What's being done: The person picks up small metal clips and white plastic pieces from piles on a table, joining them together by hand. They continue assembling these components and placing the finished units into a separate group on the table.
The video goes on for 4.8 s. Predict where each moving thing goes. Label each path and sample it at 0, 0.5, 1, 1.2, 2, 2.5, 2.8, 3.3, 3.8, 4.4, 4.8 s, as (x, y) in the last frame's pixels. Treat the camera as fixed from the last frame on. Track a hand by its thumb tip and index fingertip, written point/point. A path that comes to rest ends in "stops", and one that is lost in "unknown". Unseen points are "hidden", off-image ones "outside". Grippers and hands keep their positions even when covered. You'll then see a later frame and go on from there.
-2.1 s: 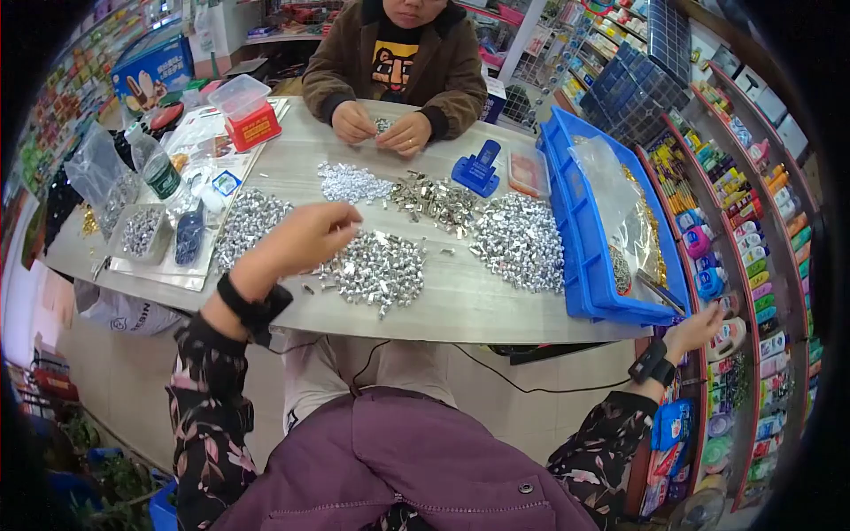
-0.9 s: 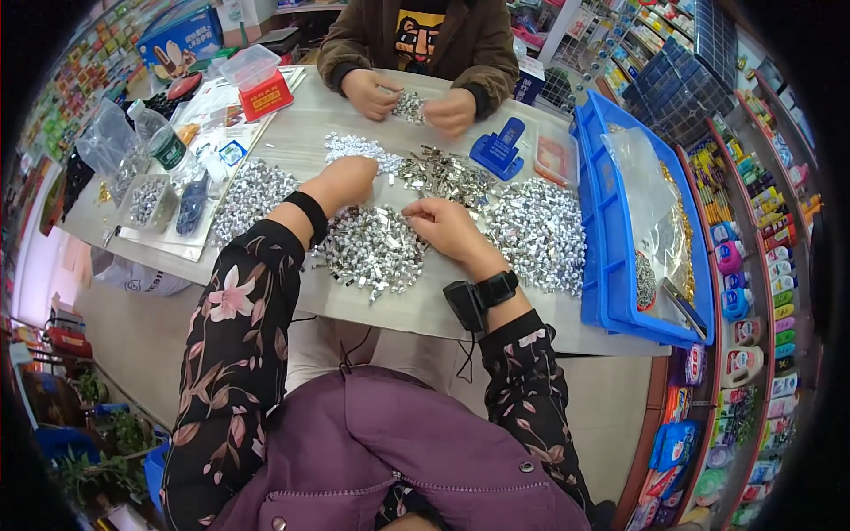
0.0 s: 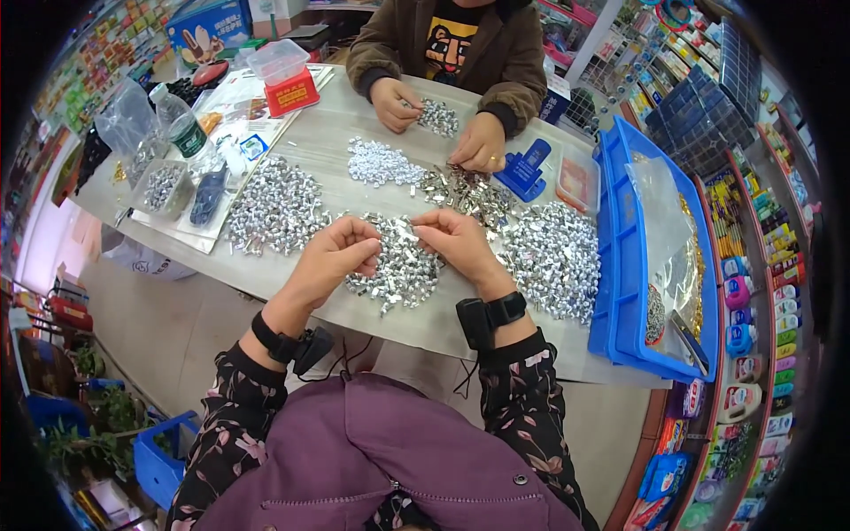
small metal clip: (413, 227) (381, 253) (385, 242) (386, 243) hidden hidden hidden hidden hidden hidden hidden
small metal clip: hidden hidden hidden hidden (452, 199) (434, 214) (430, 215) (391, 239) (369, 238) (389, 236) (394, 237)
small white plastic piece: hidden hidden hidden hidden hidden hidden (369, 170) (381, 232) (383, 233) stops
left hand: (374, 242)/(376, 238) (373, 236)/(376, 238) (377, 234)/(381, 235) (381, 238)/(383, 235) (377, 181)/(375, 178) (370, 171)/(366, 168) (368, 174)/(370, 177) (374, 229)/(378, 229) (364, 231)/(371, 232) (380, 230)/(383, 232) (394, 242)/(384, 235)
right hand: (419, 231)/(416, 229) (395, 253)/(388, 249) (395, 249)/(393, 243) (394, 249)/(392, 241) (461, 207)/(463, 203) (441, 219)/(446, 215) (435, 218)/(438, 216) (401, 247)/(397, 237) (382, 244)/(382, 241) (395, 244)/(395, 240) (395, 250)/(392, 242)

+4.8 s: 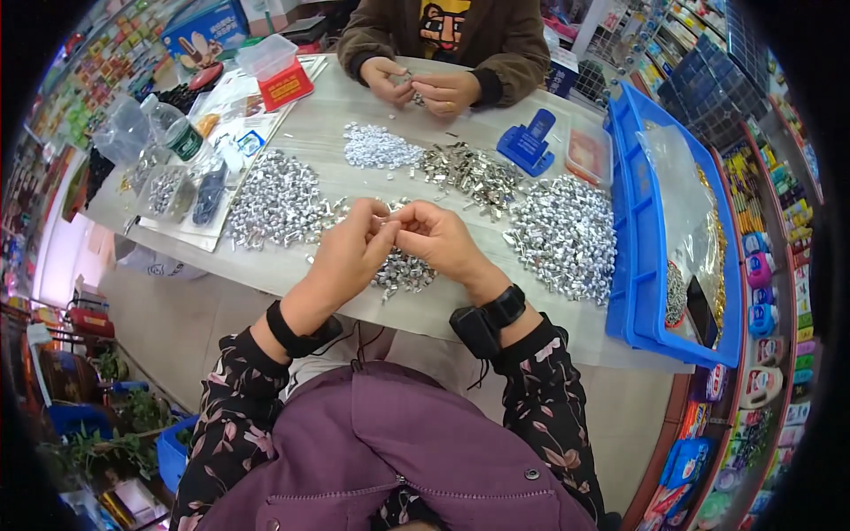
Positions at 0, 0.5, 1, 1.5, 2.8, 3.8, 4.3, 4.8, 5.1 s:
small metal clip: hidden hidden (441, 190) (401, 206) (401, 219) hidden hidden hidden hidden
small metal clip: hidden hidden hidden hidden hidden (439, 184) (441, 193) (446, 183) (395, 214)
small white plastic piece: hidden hidden hidden hidden hidden hidden hidden (387, 154) (384, 201)
left hand: (391, 225)/(382, 219) (390, 196)/(383, 195) (392, 177)/(391, 173) (381, 199)/(384, 203) (401, 221)/(392, 217) (381, 168)/(384, 164) (395, 170)/(392, 163) (382, 161)/(381, 158) (374, 195)/(384, 198)
right hand: (393, 234)/(390, 225) (400, 228)/(400, 224) (448, 192)/(455, 189) (413, 210)/(409, 203) (398, 229)/(396, 221) (445, 195)/(451, 189) (448, 197)/(461, 199) (449, 190)/(457, 191) (407, 218)/(406, 214)

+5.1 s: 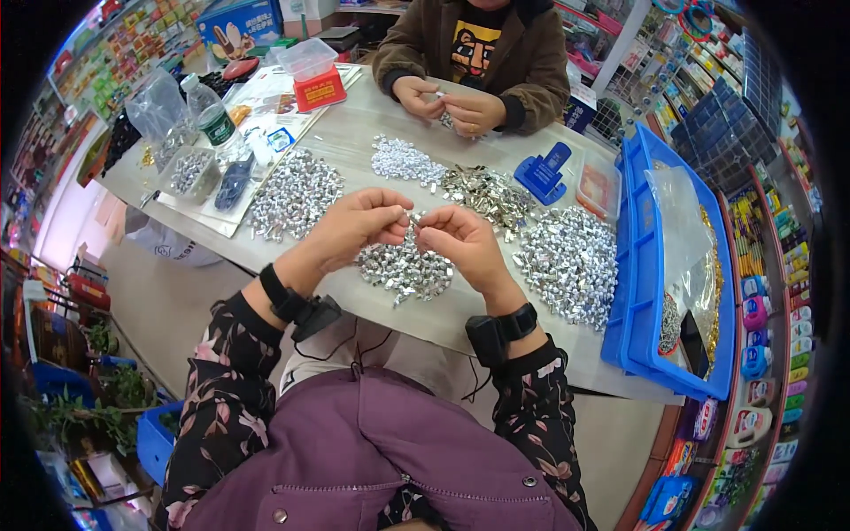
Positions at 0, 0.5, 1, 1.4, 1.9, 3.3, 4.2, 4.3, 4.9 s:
small metal clip: (417, 224) (410, 233) (404, 239) hidden hidden hidden hidden hidden hidden
small metal clip: hidden hidden hidden hidden (454, 210) (411, 234) (425, 223) hidden hidden
left hand: (400, 204)/(408, 208) (398, 217)/(403, 220) (401, 234)/(402, 230) (406, 212)/(400, 212) (427, 187)/(422, 182) (395, 224)/(401, 222) (422, 222)/(415, 225) (414, 204)/(410, 206) (429, 185)/(429, 177)
right hand: (428, 230)/(427, 226) (419, 241)/(416, 236) (413, 241)/(411, 232) (417, 243)/(417, 239) (458, 216)/(461, 211) (421, 239)/(417, 232) (421, 239)/(418, 232) (422, 239)/(420, 233) (459, 222)/(464, 214)

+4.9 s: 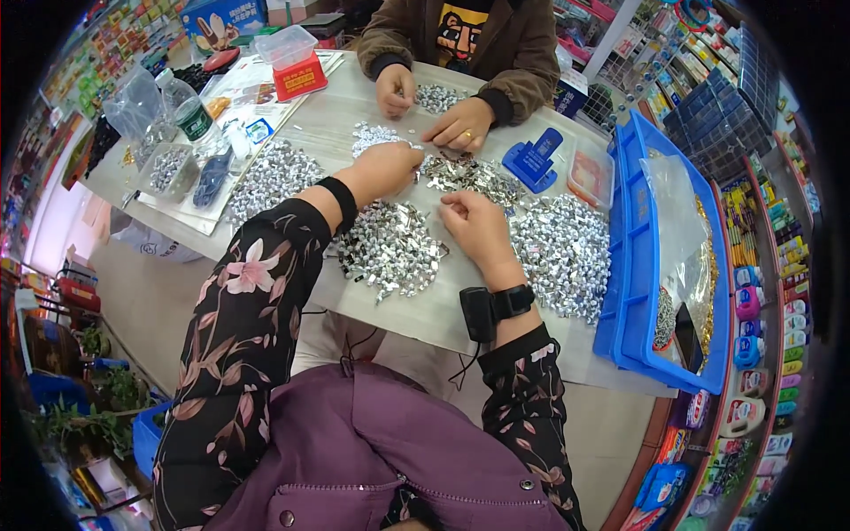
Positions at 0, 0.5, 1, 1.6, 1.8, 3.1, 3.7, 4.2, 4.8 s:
small metal clip: hidden hidden (427, 199) (440, 193) (431, 190) (388, 226) (386, 229) (397, 227) hidden
small white plastic piece: hidden hidden hidden hidden (394, 170) (384, 219) (384, 225) hidden hidden
left hand: (412, 174)/(412, 165) (399, 171)/(397, 168) (388, 177)/(387, 174) (384, 182)/(387, 173) (389, 176)/(389, 169) (376, 217)/(383, 215) (380, 226)/(384, 223) (393, 232)/(387, 228) (394, 209)/(385, 203)
right hand: (443, 212)/(448, 204) (444, 215)/(450, 208) (433, 208)/(436, 202) (446, 201)/(445, 199) (436, 202)/(436, 197) (398, 235)/(397, 230) (395, 236)/(392, 227) (393, 237)/(393, 231) (465, 215)/(470, 208)

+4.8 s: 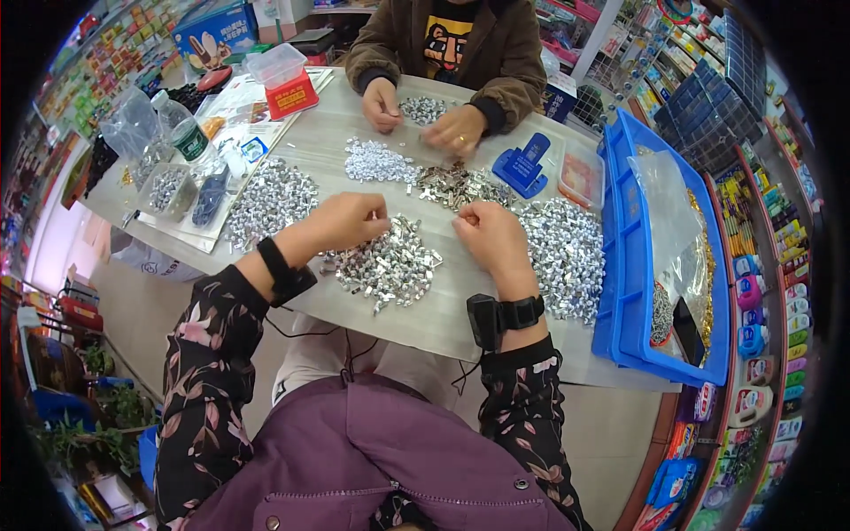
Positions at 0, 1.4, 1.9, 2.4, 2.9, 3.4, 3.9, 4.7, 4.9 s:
small metal clip: hidden (456, 213) (536, 212) (367, 247) (359, 241) (376, 246) (381, 242) (361, 251) (364, 249)
small white plastic piece: hidden hidden (354, 245) (360, 241) (356, 238) (373, 244) (367, 246) stops
left hand: (388, 222)/(380, 217) (385, 186)/(379, 183) (348, 248)/(349, 249) (349, 236)/(352, 240) (347, 234)/(355, 234) (369, 243)/(374, 240) (374, 239)/(375, 238) (359, 258)/(357, 235) (362, 256)/(361, 237)
right hand: (458, 225)/(463, 217) (467, 213)/(466, 210) (533, 222)/(533, 217) (373, 259)/(365, 255) (371, 252)/(368, 248) (385, 257)/(385, 252) (386, 255)/(388, 249) (366, 262)/(365, 248) (367, 261)/(369, 246)

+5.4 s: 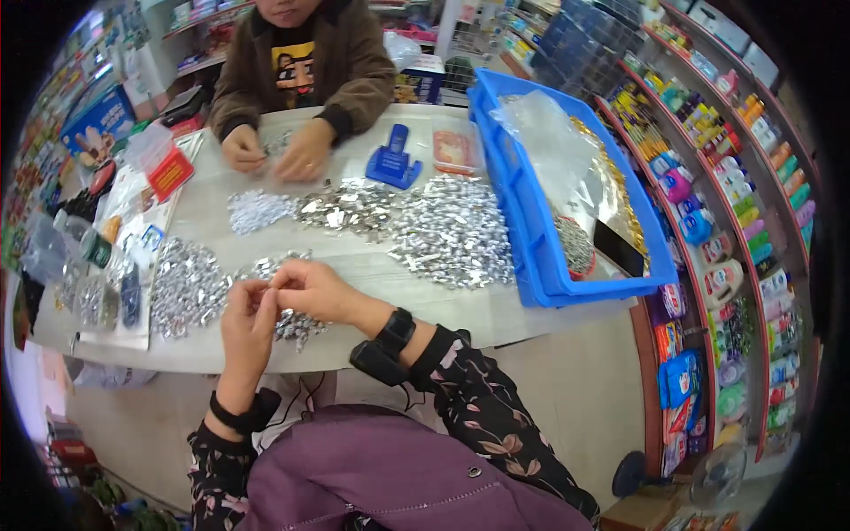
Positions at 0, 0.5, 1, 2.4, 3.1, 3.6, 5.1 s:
small metal clip: (272, 285) (289, 274) hidden hidden hidden hidden hidden
small metal clip: hidden hidden (336, 231) (320, 238) (289, 277) (298, 272) hidden
left hand: (272, 292)/(269, 287) (286, 278)/(283, 277) (283, 239)/(279, 233) (283, 222)/(280, 222) (283, 269)/(285, 270) (298, 276)/(290, 272) (271, 232)/(271, 229)
right hand: (276, 297)/(276, 293) (291, 284)/(290, 280) (343, 234)/(351, 229) (327, 242)/(326, 236) (297, 280)/(292, 272) (298, 285)/(299, 278) (359, 228)/(363, 224)

